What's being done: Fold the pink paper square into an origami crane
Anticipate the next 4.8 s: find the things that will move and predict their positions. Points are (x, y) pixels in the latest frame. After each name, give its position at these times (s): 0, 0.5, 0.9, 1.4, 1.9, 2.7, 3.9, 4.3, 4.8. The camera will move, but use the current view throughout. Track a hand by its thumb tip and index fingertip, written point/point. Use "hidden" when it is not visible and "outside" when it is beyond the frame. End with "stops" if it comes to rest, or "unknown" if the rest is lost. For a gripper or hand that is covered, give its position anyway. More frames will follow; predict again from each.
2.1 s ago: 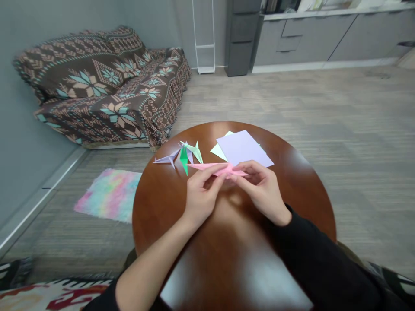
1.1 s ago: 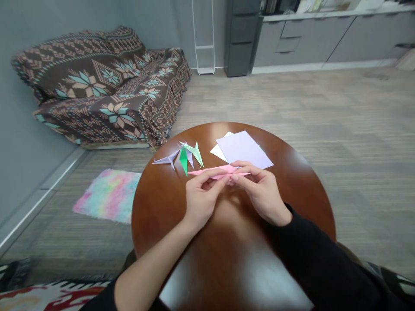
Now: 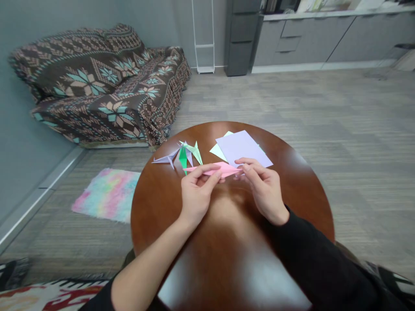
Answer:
pink origami paper: (221, 170) (222, 169) (222, 171) (221, 170) (220, 169) (216, 170) (230, 183) stops
left hand: (222, 172)/(220, 168) (225, 173)/(222, 174) (225, 174)/(222, 178) (227, 176)/(221, 178) (234, 179)/(231, 176) (222, 174)/(222, 176) (224, 174)/(221, 176) (225, 175)/(224, 178) (226, 174)/(227, 177)
right hand: (241, 168)/(237, 178) (231, 178)/(231, 181) (229, 179)/(229, 186) (232, 182)/(230, 186) (231, 181)/(231, 187) (239, 171)/(238, 169) (226, 177)/(225, 183) stops

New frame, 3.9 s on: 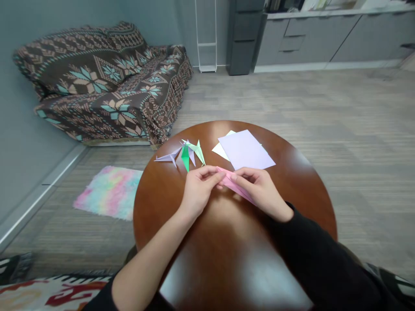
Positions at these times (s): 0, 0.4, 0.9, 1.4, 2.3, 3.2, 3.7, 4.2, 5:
pink origami paper: (233, 182) (233, 184) (233, 185) (226, 178) (225, 168) (222, 169) stops
left hand: (227, 173)/(224, 174) (228, 174)/(227, 177) (229, 172)/(231, 176) (238, 184)/(231, 176) (228, 176)/(225, 170) (225, 176)/(224, 178) (225, 177)/(225, 178) (226, 178)/(226, 179) (230, 180)/(227, 184)
right hand: (229, 176)/(228, 182) (228, 179)/(229, 182) (229, 176)/(228, 181) (233, 177)/(242, 173) (240, 173)/(245, 174) (234, 182)/(236, 178) (236, 180)/(238, 178) (235, 179)/(242, 183) (234, 179)/(236, 184)

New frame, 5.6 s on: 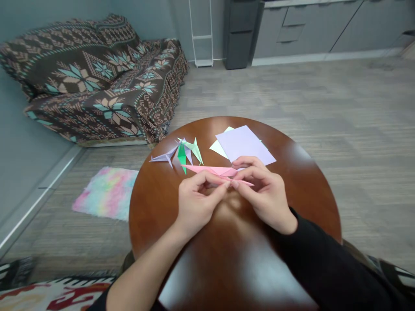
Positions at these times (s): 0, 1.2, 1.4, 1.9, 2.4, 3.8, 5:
pink origami paper: (221, 173) (226, 163) (222, 168) (220, 175) (224, 173) (229, 175) (234, 199)
left hand: (229, 182)/(228, 186) (224, 178)/(195, 148) (230, 183)/(226, 168) (229, 183)/(229, 180) (231, 178)/(226, 175) (224, 173)/(224, 169) (233, 181)/(231, 185)
right hand: (234, 182)/(235, 186) (241, 170)/(241, 173) (236, 174)/(235, 177) (235, 176)/(236, 181) (236, 176)/(237, 179) (237, 172)/(239, 172) (228, 184)/(234, 184)

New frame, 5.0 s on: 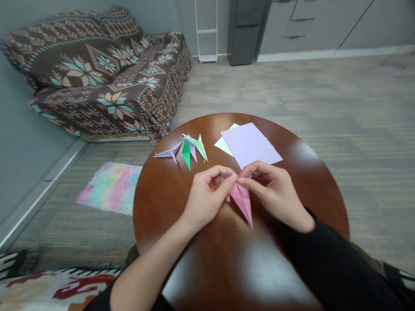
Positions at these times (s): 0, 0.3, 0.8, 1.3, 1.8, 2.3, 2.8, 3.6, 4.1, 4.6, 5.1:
pink origami paper: (241, 197) (242, 187) (241, 185) (244, 188) (244, 190) (244, 193) (243, 194) (246, 197) (246, 197) (246, 195) (246, 193)
left hand: (241, 178)/(238, 183) (239, 174)/(236, 177) (239, 175)/(237, 178) (241, 178)/(240, 178) (239, 174)/(238, 178) stops

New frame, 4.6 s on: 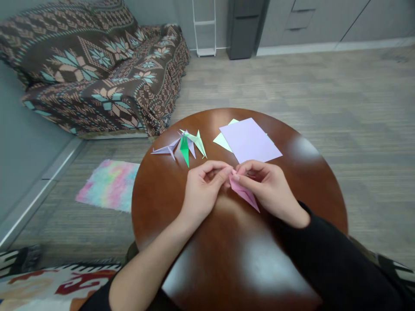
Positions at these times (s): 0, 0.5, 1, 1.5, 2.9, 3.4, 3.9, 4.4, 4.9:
pink origami paper: (244, 191) (244, 188) (246, 189) (236, 183) (237, 180) (238, 184) (240, 186) stops
left hand: (234, 169)/(234, 170) (238, 173)/(235, 173) (237, 172)/(234, 171) (228, 170)/(224, 167) (231, 169)/(226, 166) (234, 173)/(231, 167) (234, 175)/(229, 177) (234, 173)/(234, 179) (237, 174)/(232, 180)

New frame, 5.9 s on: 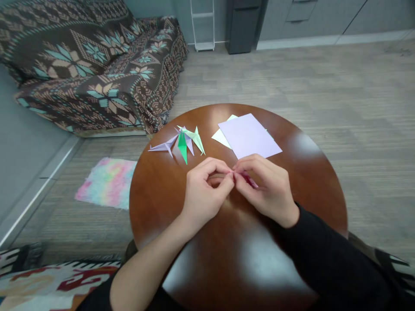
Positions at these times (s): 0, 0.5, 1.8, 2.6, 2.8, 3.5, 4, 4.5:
pink origami paper: (247, 180) (246, 180) (246, 182) (237, 177) (234, 174) (235, 180) (238, 181) (239, 183)
left hand: (235, 175)/(234, 179) (235, 173)/(233, 176) (234, 170)/(231, 173) (234, 165)/(234, 170) (235, 165)/(234, 170) (229, 165)/(232, 171) (239, 168)/(234, 172) (241, 170)/(235, 171)
right hand: (238, 174)/(237, 180) (237, 175)/(235, 180) (234, 175)/(234, 183) (235, 170)/(239, 167) (231, 171)/(235, 176) (229, 174)/(233, 181) (232, 172)/(235, 178) (232, 173)/(236, 176)

